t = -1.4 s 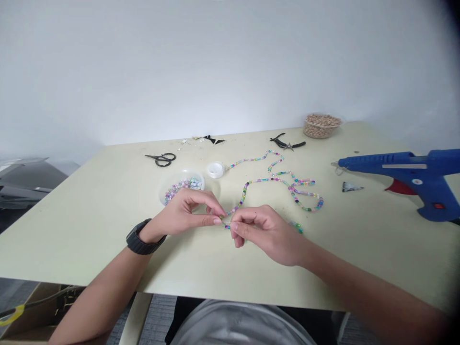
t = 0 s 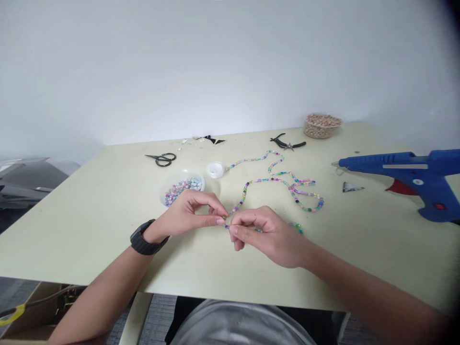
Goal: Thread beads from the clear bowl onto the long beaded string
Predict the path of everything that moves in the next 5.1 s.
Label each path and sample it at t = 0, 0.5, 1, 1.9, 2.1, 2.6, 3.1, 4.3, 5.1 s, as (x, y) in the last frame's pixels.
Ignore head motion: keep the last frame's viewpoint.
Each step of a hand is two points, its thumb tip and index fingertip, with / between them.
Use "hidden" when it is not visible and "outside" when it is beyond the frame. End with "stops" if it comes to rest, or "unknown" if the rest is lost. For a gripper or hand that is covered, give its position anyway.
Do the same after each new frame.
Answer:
left hand: (225, 223)/(226, 219) (224, 224)/(227, 219) (226, 224)/(224, 227) (203, 187)/(204, 192) (182, 174)/(184, 176) (181, 184)/(188, 186) (185, 183)/(185, 186) (226, 207)/(229, 204) (226, 211)/(228, 208)
right hand: (230, 229)/(238, 246) (230, 230)/(238, 246) (229, 230)/(235, 247) (229, 223)/(229, 240) (230, 221)/(230, 239) (229, 222)/(231, 241) (229, 219)/(231, 237) (234, 217)/(240, 236) (235, 218)/(240, 237)

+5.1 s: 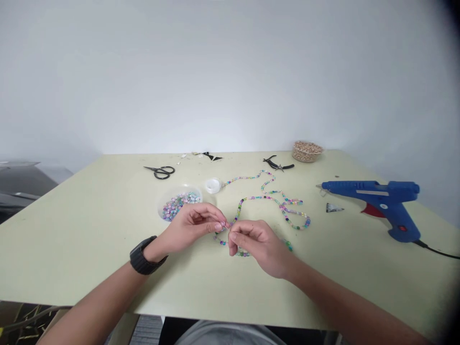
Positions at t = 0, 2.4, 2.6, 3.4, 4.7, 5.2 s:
right hand: (231, 233)/(235, 252) (193, 275)/(181, 250) (209, 254)/(192, 228) (221, 219)/(224, 230) (221, 220)/(220, 231) (228, 219)/(225, 233)

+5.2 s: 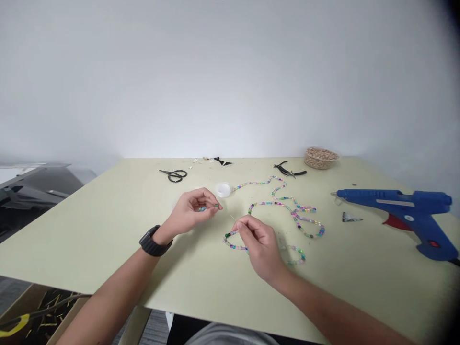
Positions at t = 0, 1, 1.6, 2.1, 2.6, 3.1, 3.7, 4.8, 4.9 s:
dark gray-green bead: (217, 205) (224, 218) (224, 218) (227, 221) (228, 223) hidden hidden hidden hidden
left hand: (219, 210)/(216, 206) (228, 226)/(224, 219) (227, 225)/(223, 219) (229, 228)/(226, 221) (230, 229)/(226, 222) (230, 229)/(226, 230) (228, 219)/(222, 225) (204, 204)/(209, 207) (202, 202)/(208, 205)
right hand: (239, 222)/(236, 235) (233, 227)/(233, 240) (233, 227)/(232, 240) (234, 225)/(231, 236) (231, 227)/(230, 239) (230, 228)/(229, 241) (230, 223)/(223, 229) (230, 225)/(230, 238) (230, 225)/(230, 238)

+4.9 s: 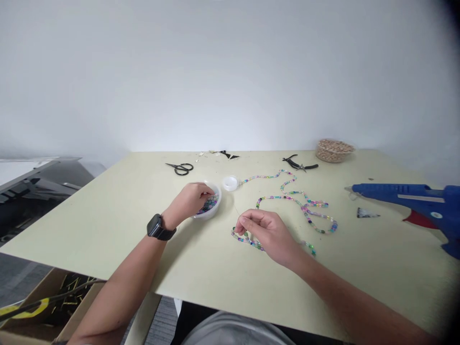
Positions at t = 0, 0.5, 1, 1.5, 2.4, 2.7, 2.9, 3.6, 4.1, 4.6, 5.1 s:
purple bead: hidden hidden hidden hidden (231, 210) (232, 211) (232, 211) (231, 211) (231, 212) (233, 216) (234, 223)
left hand: (209, 195)/(216, 198) (204, 193)/(211, 193) (207, 195)/(211, 197) (216, 194)/(217, 195) (230, 214)/(228, 208) (232, 216)/(231, 210) (232, 216)/(231, 210) (232, 216)/(229, 210) (231, 216)/(229, 211) (234, 220)/(231, 215) (235, 221)/(232, 222)
right hand: (239, 218)/(239, 232) (239, 219)/(239, 234) (237, 220)/(237, 233) (241, 218)/(241, 233) (240, 225)/(242, 241) (240, 225)/(241, 240) (240, 226)/(241, 241) (238, 226)/(241, 241) (239, 226)/(241, 240) (239, 225)/(241, 241) (238, 230)/(239, 245)

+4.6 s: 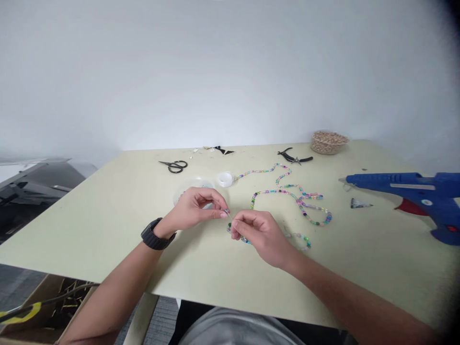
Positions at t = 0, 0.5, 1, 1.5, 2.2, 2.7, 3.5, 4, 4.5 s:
dark magenta bead: hidden hidden hidden hidden hidden (216, 194) (224, 208) stops
left hand: (228, 217)/(225, 211) (229, 217)/(226, 218) (231, 215)/(226, 220) (200, 194)/(204, 195) (198, 197)/(201, 203) (216, 196)/(215, 196) (225, 212)/(223, 209) stops
right hand: (233, 222)/(236, 237) (232, 226)/(233, 241) (228, 222)/(224, 230) (231, 219)/(229, 230) (229, 221)/(228, 232) (233, 219)/(233, 232) (232, 223)/(231, 238) stops

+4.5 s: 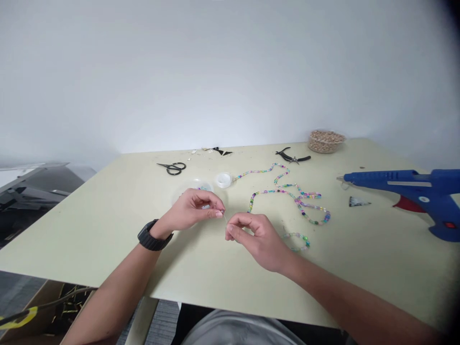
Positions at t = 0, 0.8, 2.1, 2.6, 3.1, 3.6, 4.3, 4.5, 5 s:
dark magenta bead: (223, 212) (226, 222) hidden hidden hidden hidden hidden hidden hidden
teal bead: hidden hidden hidden hidden (216, 196) (219, 205) (220, 209) (221, 211) (224, 220)
left hand: (223, 215)/(222, 212) (227, 226)/(226, 222) (202, 183)/(202, 190) (200, 201)/(203, 205) (215, 199)/(215, 197) (221, 211)/(217, 206) (222, 215)/(219, 209) (222, 217)/(219, 211) (226, 223)/(222, 219)
right hand: (229, 226)/(229, 241) (228, 227)/(229, 241) (228, 222)/(225, 233) (227, 223)/(225, 235) (229, 222)/(228, 238) (229, 224)/(228, 240) stops

